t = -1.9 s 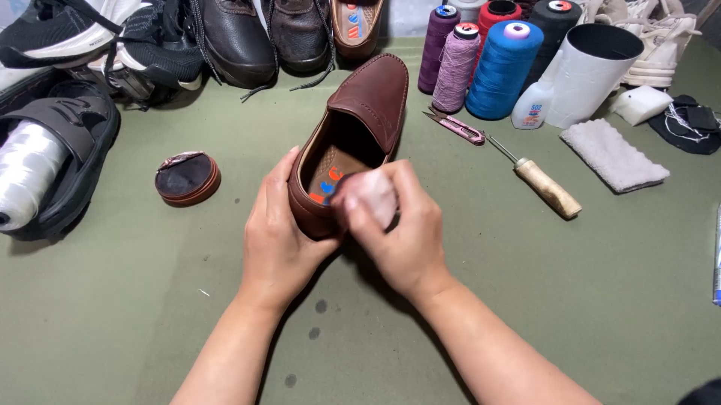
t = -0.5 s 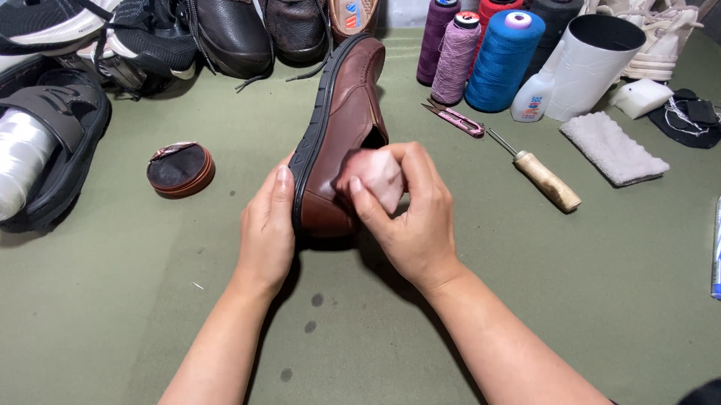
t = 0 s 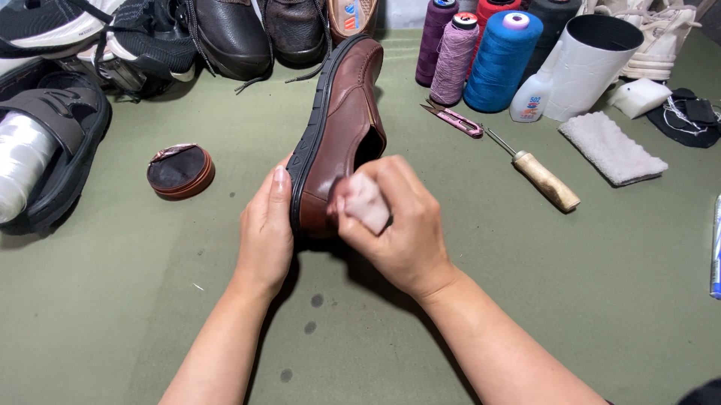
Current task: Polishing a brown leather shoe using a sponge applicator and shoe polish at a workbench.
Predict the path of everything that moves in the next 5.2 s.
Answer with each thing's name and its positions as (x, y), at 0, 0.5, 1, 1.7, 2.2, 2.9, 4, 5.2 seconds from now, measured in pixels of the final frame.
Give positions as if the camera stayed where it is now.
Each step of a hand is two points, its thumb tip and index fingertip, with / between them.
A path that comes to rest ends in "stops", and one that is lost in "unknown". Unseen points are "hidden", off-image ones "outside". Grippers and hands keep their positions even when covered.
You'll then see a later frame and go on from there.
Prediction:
polish-stained white sponge: (360, 201) (353, 205) (333, 209) (332, 212) (366, 180) (344, 183) (396, 148) (398, 160)
left hand: (279, 171)/(305, 152) (277, 171)/(302, 152) (267, 169)/(307, 150) (271, 170)/(306, 152) (273, 169)/(307, 150) (276, 160)/(320, 151) (295, 160)/(330, 145) (309, 164)/(325, 171)
right hand: (338, 207)/(349, 198) (327, 215)/(347, 183) (312, 216)/(329, 177) (315, 222)/(326, 184) (349, 183)/(368, 167) (349, 181)/(338, 186) (390, 153)/(406, 141) (370, 158)/(409, 144)

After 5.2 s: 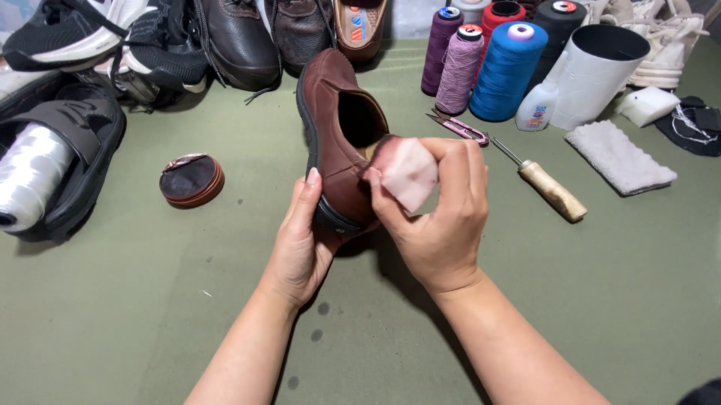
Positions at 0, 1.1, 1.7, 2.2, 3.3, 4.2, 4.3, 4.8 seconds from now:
brown leather loafer: (340, 137) (336, 132) (322, 127) (317, 132) (324, 132) stops
polish-stained white sponge: (402, 172) (423, 161) (423, 168) (409, 169) (413, 176) (415, 174) (413, 176) (417, 181)
left hand: (315, 174)/(331, 181) (323, 176)/(323, 140) (334, 178)/(298, 142) (322, 173)/(291, 142) (323, 172)/(298, 138) (344, 182)/(302, 143) (340, 179)/(302, 142) (331, 177)/(300, 140)
right hand: (375, 170)/(413, 156) (419, 154)/(424, 160) (412, 173)/(429, 167) (402, 170)/(403, 161) (406, 178)/(404, 161) (394, 172)/(410, 148) (396, 175)/(410, 151) (401, 187)/(407, 163)

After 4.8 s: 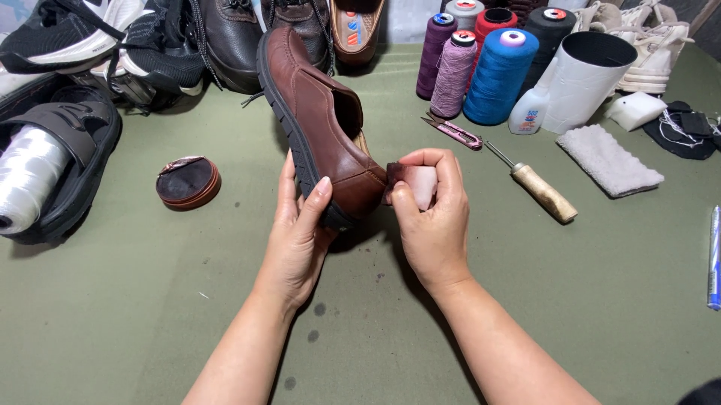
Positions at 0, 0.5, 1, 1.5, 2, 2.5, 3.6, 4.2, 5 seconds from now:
brown leather loafer: (322, 130) (332, 135) (332, 135) (344, 141) (326, 145) (361, 166) (358, 138) (361, 143) (354, 153)
polish-stained white sponge: (412, 183) (414, 177) (418, 179) (433, 163) (407, 184) (432, 180) (419, 177) (418, 188) (413, 191)
left hand: (328, 179)/(297, 143) (319, 178)/(301, 142) (321, 177)/(301, 140) (300, 177)/(318, 151) (219, 180)/(342, 174) (227, 173)/(341, 162) (320, 191)/(314, 161) (348, 215)/(320, 147) (321, 204)/(315, 152)
right hand: (396, 189)/(403, 166) (403, 181)/(404, 160) (405, 169)/(413, 151) (445, 149)/(447, 138) (390, 168)/(397, 152) (419, 165)/(416, 152) (407, 172)/(417, 148) (395, 187)/(410, 143) (395, 196)/(395, 155)

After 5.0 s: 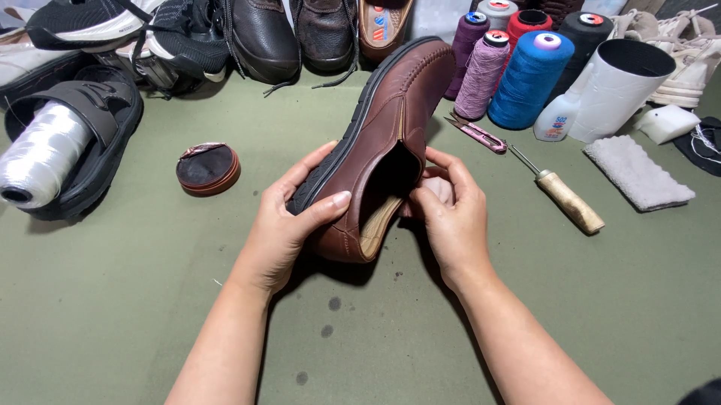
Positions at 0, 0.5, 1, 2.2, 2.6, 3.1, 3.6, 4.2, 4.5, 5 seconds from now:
brown leather loafer: (379, 149) (377, 162) (387, 155) (383, 167) (378, 166) (396, 155) (381, 154) (362, 177) (359, 159) (365, 172)
polish-stained white sponge: (435, 191) (438, 192) (435, 190) (456, 175) (446, 176) (446, 177) (442, 178) (444, 177) (435, 173) (435, 173)
left hand: (345, 198)/(339, 145) (352, 197)/(343, 151) (412, 254)/(339, 144) (354, 252)/(328, 183) (340, 252)/(314, 188) (361, 218)/(350, 168) (341, 164)/(348, 125) (297, 164)/(369, 144) (306, 140)/(312, 144) (334, 182)/(321, 127)
right hand: (416, 195)/(418, 153) (423, 194)/(419, 162) (424, 194)/(419, 161) (445, 165)/(465, 147) (435, 164)/(435, 155) (433, 164)/(432, 171) (429, 165)/(430, 172) (430, 163)/(443, 163) (408, 169)/(450, 148) (410, 167)/(438, 150)

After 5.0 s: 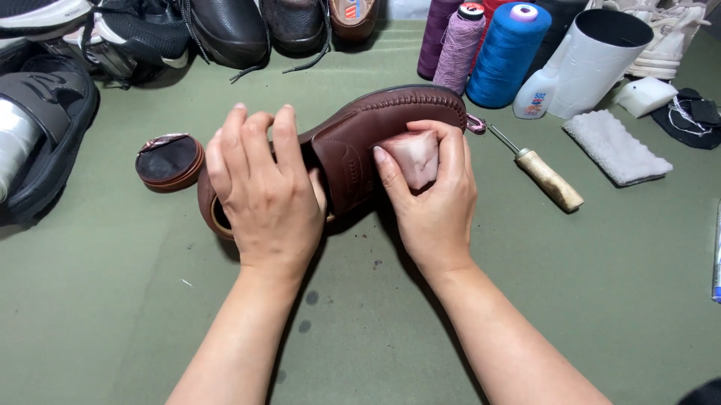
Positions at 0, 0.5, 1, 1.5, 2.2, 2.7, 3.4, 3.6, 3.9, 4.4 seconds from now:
brown leather loafer: (336, 160) (331, 144) (324, 135) (326, 142) (336, 146) (336, 141) (339, 144) (335, 140) (338, 144) (339, 146)
polish-stained white sponge: (409, 158) (374, 169) (393, 160) (410, 147) (406, 145) (375, 157) (398, 150) (368, 161) (381, 149) (410, 139)
left hand: (305, 172)/(285, 113) (309, 153)/(296, 112) (307, 156)/(308, 148) (349, 146)/(323, 157) (346, 159)/(361, 127) (332, 157)/(344, 125) (334, 158)/(353, 132) (333, 157)/(352, 129) (346, 167)/(351, 134) (343, 162)/(359, 136)
right hand: (382, 153)/(411, 133) (348, 173)/(375, 134) (369, 165)/(393, 132) (380, 149)/(417, 111) (379, 151)/(413, 116) (356, 165)/(385, 131) (377, 154)/(422, 124) (357, 172)/(376, 135) (373, 161)/(396, 130) (396, 148)/(421, 129)

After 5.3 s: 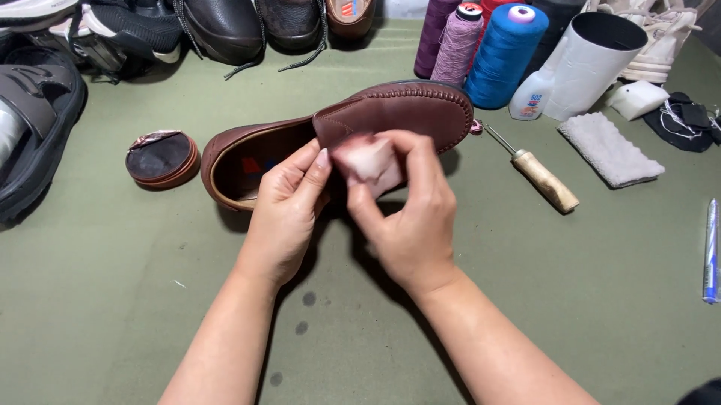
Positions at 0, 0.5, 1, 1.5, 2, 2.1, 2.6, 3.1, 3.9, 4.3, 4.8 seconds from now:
polish-stained white sponge: (367, 161) (417, 141) (366, 166) (367, 164) (368, 163) (367, 172) (361, 165) (369, 161) (364, 143) (393, 129) (364, 164)
right hand: (359, 178)/(379, 145) (404, 151)/(434, 127) (352, 180)/(374, 148) (353, 178)/(377, 145) (360, 176)/(365, 146) (365, 185)/(361, 159) (353, 174)/(351, 141) (357, 177)/(374, 132) (383, 155)/(383, 139) (397, 139)/(433, 134) (346, 181)/(374, 154)

